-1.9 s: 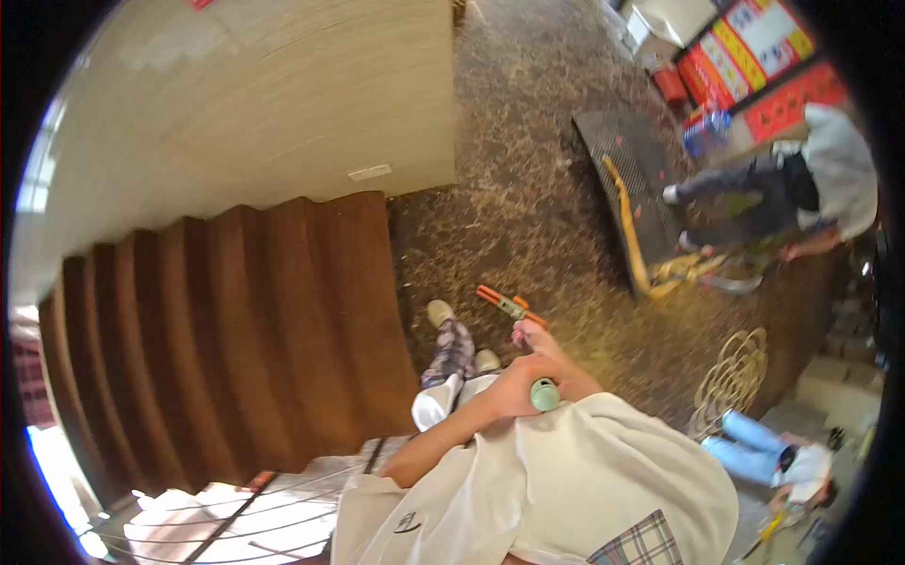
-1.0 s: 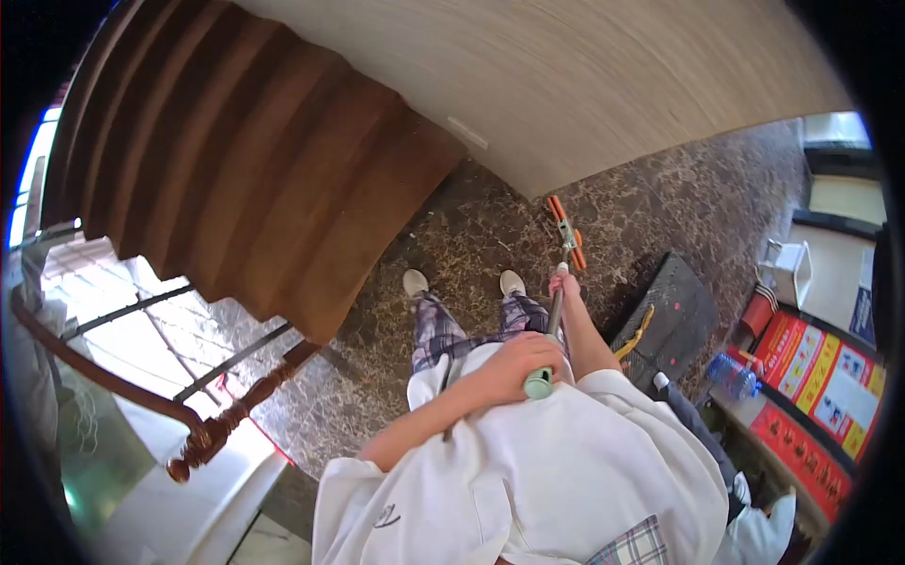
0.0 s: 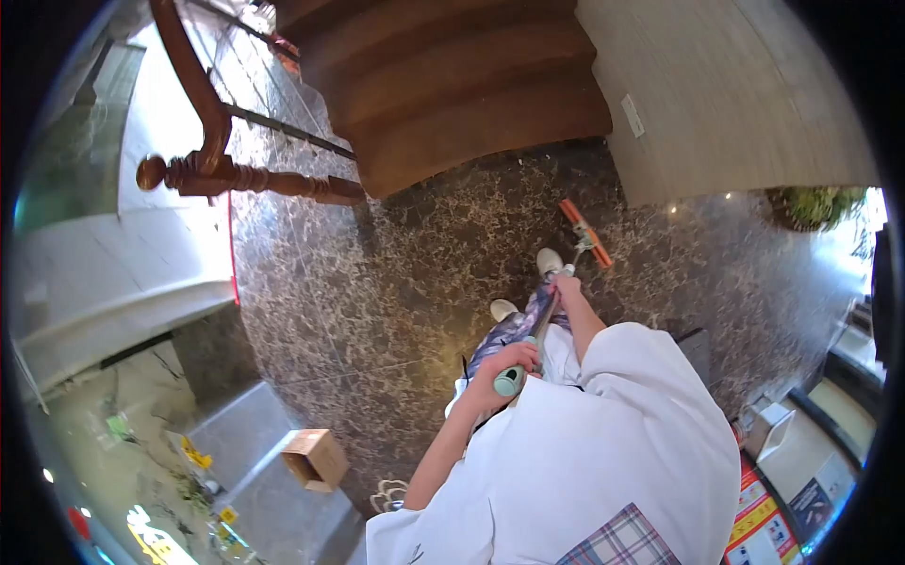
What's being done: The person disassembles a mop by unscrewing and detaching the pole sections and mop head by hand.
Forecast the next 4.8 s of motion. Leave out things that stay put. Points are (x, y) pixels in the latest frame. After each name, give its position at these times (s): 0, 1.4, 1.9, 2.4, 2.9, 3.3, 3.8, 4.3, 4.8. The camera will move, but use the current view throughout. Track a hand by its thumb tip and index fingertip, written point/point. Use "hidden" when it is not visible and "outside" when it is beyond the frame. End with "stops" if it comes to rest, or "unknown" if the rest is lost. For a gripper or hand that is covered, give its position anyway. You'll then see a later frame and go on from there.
sponge mop with mint-green handle and orange head: (553, 301) (541, 189) (472, 256) (385, 360) (326, 382) (294, 345) (299, 395) (321, 477) (352, 517)
left hand: (537, 380)/(527, 372) (536, 199)/(526, 198) (440, 290)/(434, 295) (356, 414)/(356, 419) (291, 436)/(297, 439) (253, 383)/(257, 388) (266, 441)/(271, 444) (315, 530)/(321, 530) (349, 561)/(352, 561)
right hand: (553, 273)/(551, 276) (550, 181)/(549, 186) (489, 229)/(488, 231) (398, 314)/(405, 321) (346, 338)/(348, 340) (328, 315)/(329, 313) (324, 358)/(324, 356) (325, 434)/(325, 434) (353, 480)/(356, 481)

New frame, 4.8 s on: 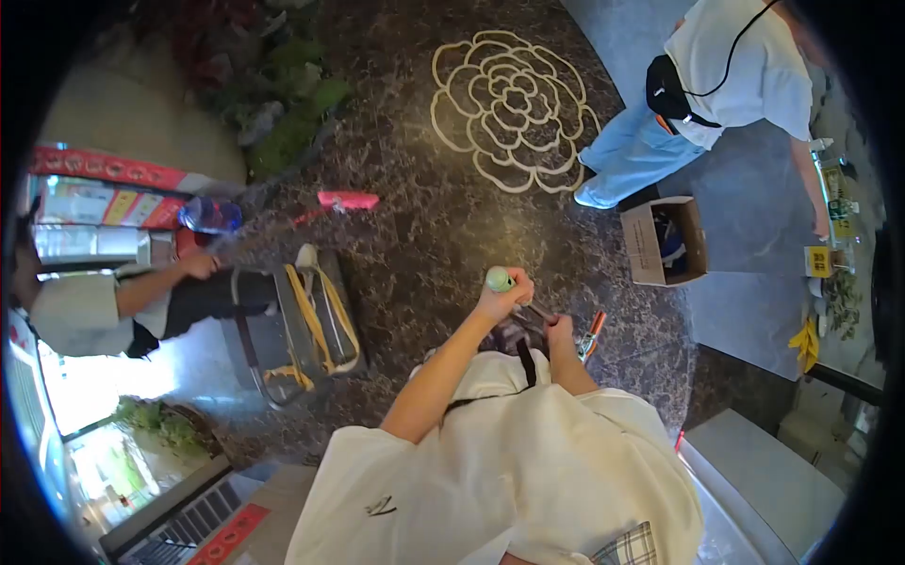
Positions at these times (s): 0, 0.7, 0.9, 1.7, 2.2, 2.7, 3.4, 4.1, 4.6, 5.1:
sponge mop with mint-green handle and orange head: (543, 315) (523, 204) (498, 163) (430, 24) (432, 1) outside outside outside outside outside
left hand: (531, 286)/(519, 295) (511, 155)/(500, 160) (484, 107)/(472, 112) outside outside outside outside outside outside outside
right hand: (560, 316)/(556, 314) (534, 222)/(523, 218) (515, 185)/(501, 182) (456, 59)/(451, 60) (457, 34)/(454, 34) (455, 17)/(456, 17) outside outside outside outside

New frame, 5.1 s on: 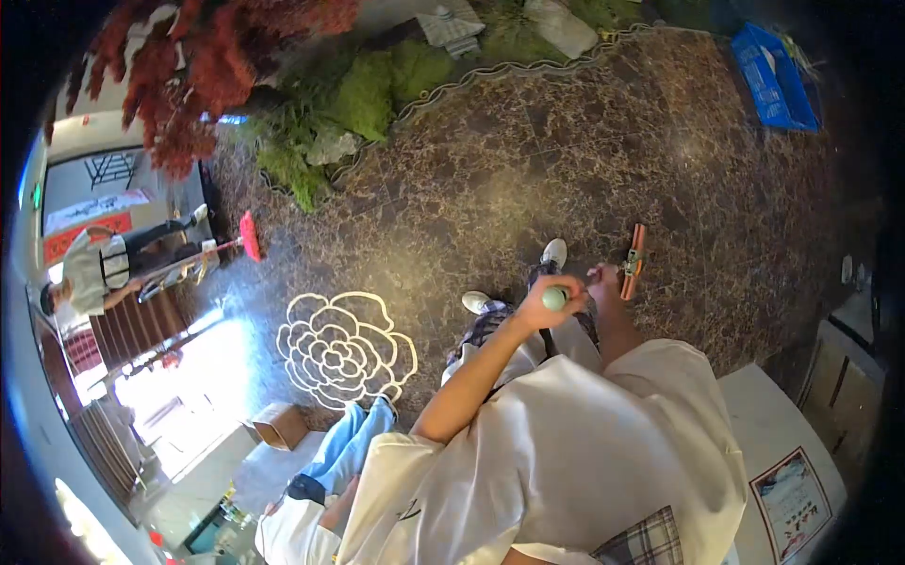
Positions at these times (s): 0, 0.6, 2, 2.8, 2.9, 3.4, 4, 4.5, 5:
sponge mop with mint-green handle and orange head: (590, 280) (436, 329) (293, 267) (232, 334) (228, 340) (221, 337) (206, 372) (213, 400) (196, 396)
left hand: (581, 307)/(572, 307) (395, 368)/(393, 376) (240, 292)/(243, 301) (207, 353)/(212, 357) (202, 359)/(207, 362) (190, 363)/(193, 367) (185, 396)/(188, 398) (194, 419)/(197, 421) (180, 410)/(182, 412)
right hand: (599, 263)/(599, 265) (462, 289)/(461, 292) (335, 237)/(333, 240) (254, 315)/(251, 317) (250, 317)/(247, 319) (245, 311)/(254, 317) (226, 351)/(229, 352) (226, 379)/(226, 377) (209, 378)/(209, 378)

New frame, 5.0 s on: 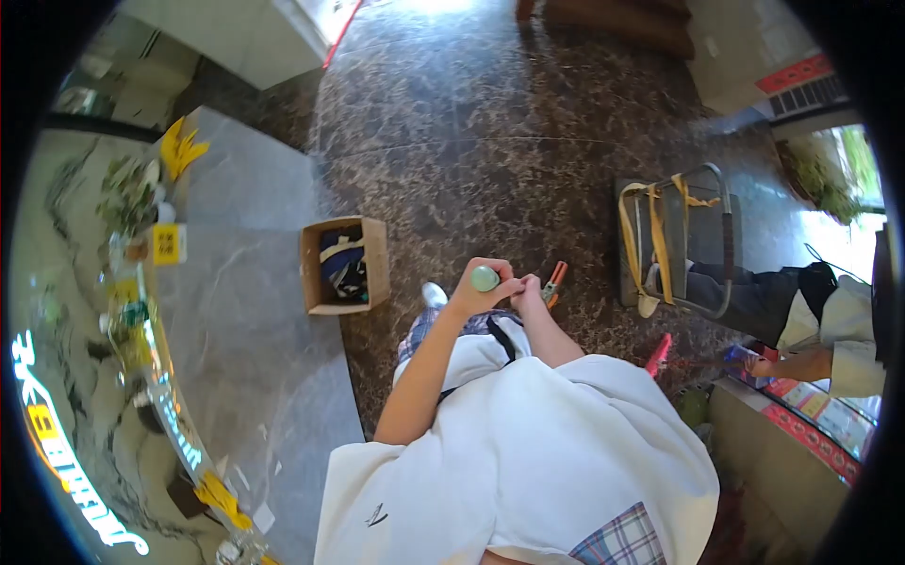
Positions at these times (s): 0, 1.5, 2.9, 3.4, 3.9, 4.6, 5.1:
sponge mop with mint-green handle and orange head: (515, 287) (508, 12) outside outside outside (709, 11) (732, 30)
left hand: (517, 283)/(506, 288) outside outside outside outside outside (716, 21)/(719, 24)
right hand: (521, 276)/(524, 280) (516, 46)/(518, 47) (568, 17)/(569, 18) (588, 28)/(588, 28) (616, 28)/(615, 27) (704, 40)/(702, 37) (689, 44)/(685, 47)

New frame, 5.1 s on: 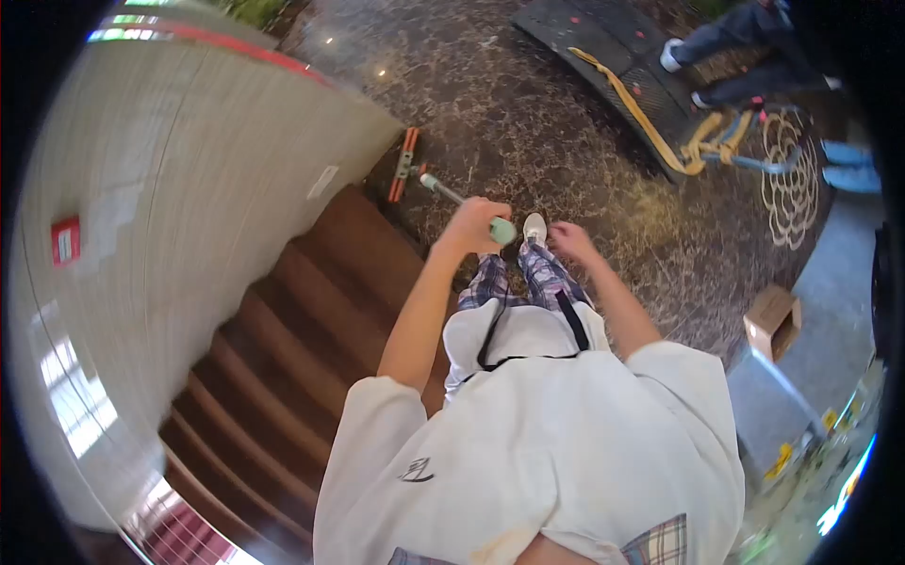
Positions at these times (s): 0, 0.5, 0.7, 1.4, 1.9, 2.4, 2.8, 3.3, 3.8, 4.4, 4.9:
sponge mop with mint-green handle and orange head: (447, 194) (488, 231) (500, 240) (562, 259) (696, 273) (696, 340) (744, 296) (781, 277) (806, 303) (815, 348) (810, 376)
left hand: (509, 239)/(506, 229) (532, 293)/(538, 284) (533, 286)/(536, 279) (604, 302)/(595, 293) (731, 285)/(723, 277) (712, 381)/(714, 373) (763, 310)/(762, 305) (799, 282)/(798, 275) (817, 314)/(818, 309) (820, 340)/(818, 344) (764, 362)/(759, 360)
right hand: (553, 232)/(550, 229) (603, 386)/(597, 388) (561, 397)/(557, 396) (674, 384)/(671, 380) (734, 390)/(732, 388) (789, 354)/(786, 353) (791, 362)/(788, 361) (807, 324)/(805, 324) (831, 223)/(831, 228) (830, 316)/(828, 312) (819, 367)/(820, 367)

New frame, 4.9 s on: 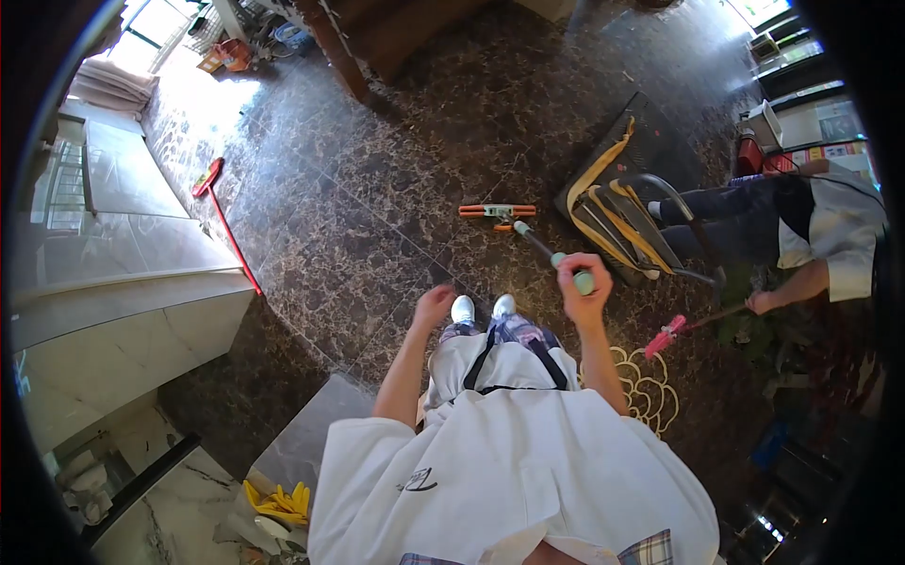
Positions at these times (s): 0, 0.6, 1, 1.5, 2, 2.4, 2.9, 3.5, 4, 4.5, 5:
sponge mop with mint-green handle and orange head: (537, 243) (531, 107) (515, 108) (478, 14) (419, 19) (414, 67) (419, 111) (472, 208) (546, 257) (562, 299) (615, 402)
left hand: (449, 300)/(447, 294) (386, 311)/(384, 310) (333, 221)/(337, 225) (314, 103)/(317, 108) (379, 80)/(382, 82) (401, 99)/(409, 80) (404, 144)/(424, 124) (464, 244)/(468, 232) (540, 292)/(540, 276) (551, 326)/(549, 310) (605, 416)/(601, 406)
right hand: (563, 268)/(566, 264) (545, 76)/(547, 72) (521, 84)/(524, 93) outside/(509, 7) (417, 29)/(420, 35) (391, 69)/(398, 72) (398, 115)/(403, 119) (472, 238)/(477, 240) (577, 299)/(573, 299) (589, 344)/(587, 341) (643, 440)/(638, 440)

